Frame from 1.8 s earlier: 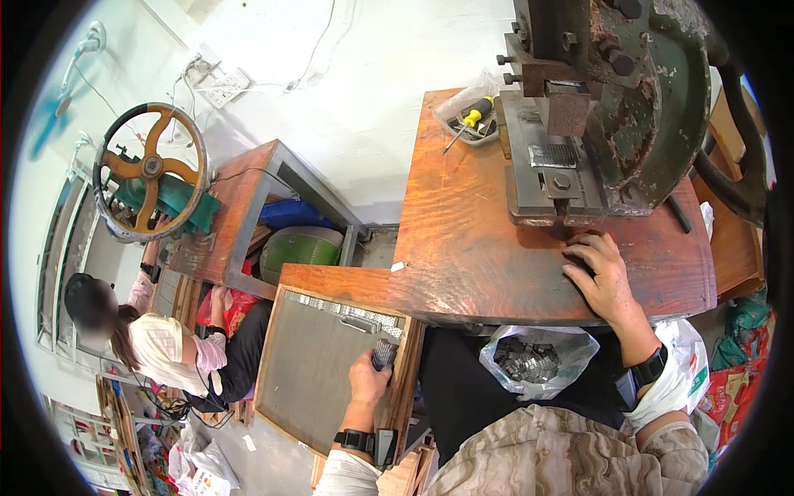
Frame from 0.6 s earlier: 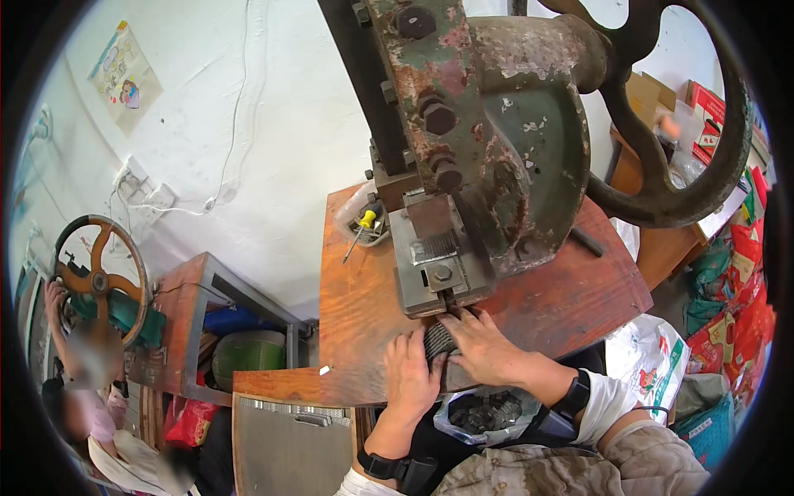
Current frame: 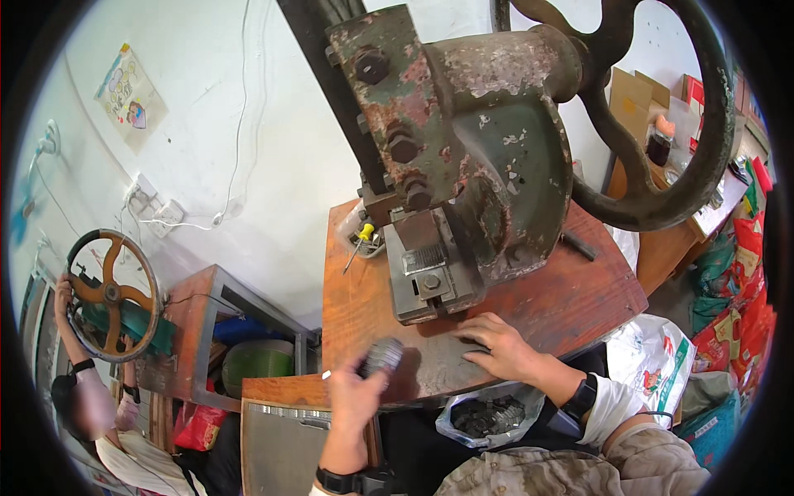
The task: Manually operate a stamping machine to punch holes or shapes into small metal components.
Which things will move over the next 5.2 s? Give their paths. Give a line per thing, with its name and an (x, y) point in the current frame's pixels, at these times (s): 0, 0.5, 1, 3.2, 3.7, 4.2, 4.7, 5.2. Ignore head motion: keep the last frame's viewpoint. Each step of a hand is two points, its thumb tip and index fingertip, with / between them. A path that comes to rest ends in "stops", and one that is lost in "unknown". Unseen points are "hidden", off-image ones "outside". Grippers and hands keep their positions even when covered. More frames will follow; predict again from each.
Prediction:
first stack of metal watch bands: (382, 357) (402, 308) (420, 260) (423, 269) (415, 257) (366, 281) (449, 356) (441, 355)
left hand: (388, 365)/(376, 349) (424, 247)/(400, 245) (403, 259)/(402, 238) (407, 271)/(414, 254) (429, 255)/(410, 240) (379, 290)/(372, 283) (443, 373)/(429, 347) (446, 372)/(417, 341)
right hand: (463, 359)/(453, 331) (459, 362)/(451, 342) (472, 329)/(470, 312) (694, 158)/(703, 132) unknown

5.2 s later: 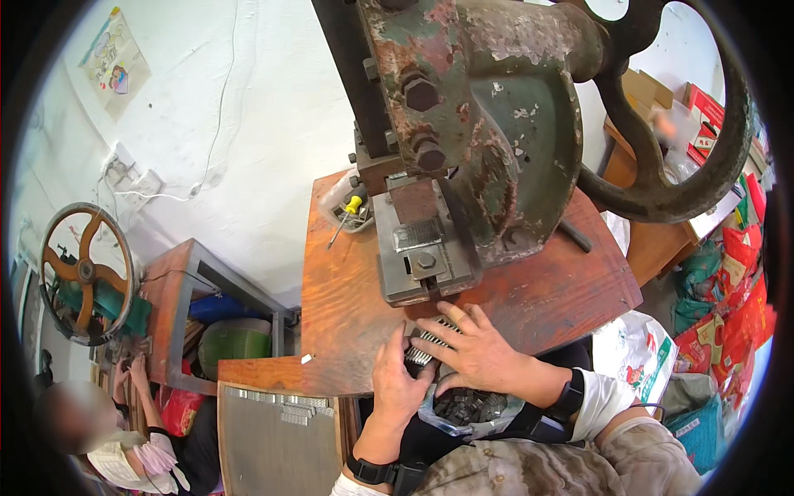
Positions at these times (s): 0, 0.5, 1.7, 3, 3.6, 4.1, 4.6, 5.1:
second stack of metal watch bands: hidden hidden hidden (303, 426) (322, 430) stops
left hand: (433, 360)/(403, 326) (448, 340)/(420, 326) (302, 422)/(287, 408) (303, 429)/(296, 420) (316, 437)/(315, 430) (320, 440)/(316, 431) stops
right hand: (442, 386)/(424, 335) (475, 343)/(477, 313) (483, 356)/(478, 346) (317, 425)/(316, 420) (332, 408)/(331, 402) (335, 407)/(335, 401) (328, 420)/(321, 415) (301, 407)/(290, 398)

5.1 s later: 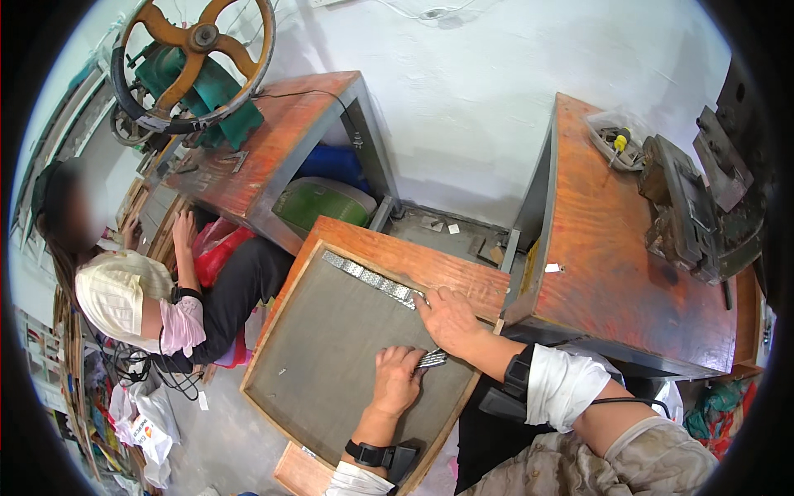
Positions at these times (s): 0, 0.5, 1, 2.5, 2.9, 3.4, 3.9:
second stack of metal watch bands: (432, 360) (423, 372) (427, 368) (414, 373) stops
left hand: (424, 370)/(424, 355) (417, 384)/(417, 369) (418, 379)/(418, 362) (412, 387)/(405, 367) stops
right hand: (428, 318)/(419, 300) (434, 337)/(430, 319) (412, 319)/(403, 305) (414, 348)/(410, 337) (413, 351)/(404, 340) (406, 314)/(413, 300) (413, 318)/(412, 312)

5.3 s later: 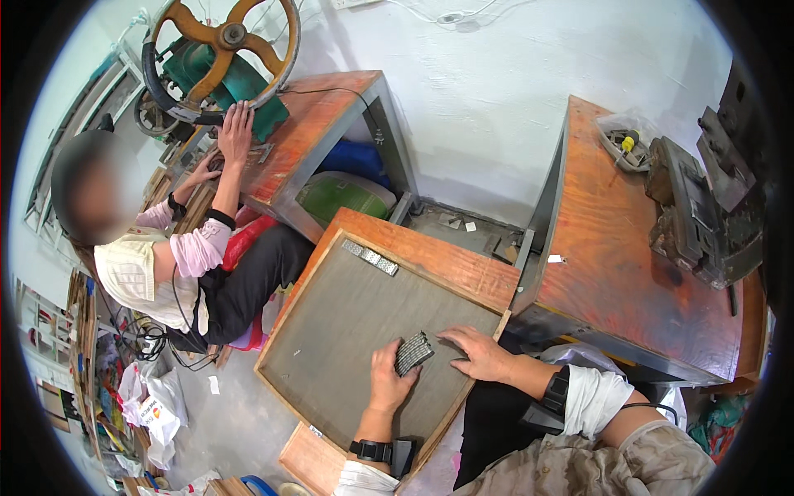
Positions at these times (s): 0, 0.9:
right hand: (452, 366)/(439, 335) (435, 360)/(420, 349)

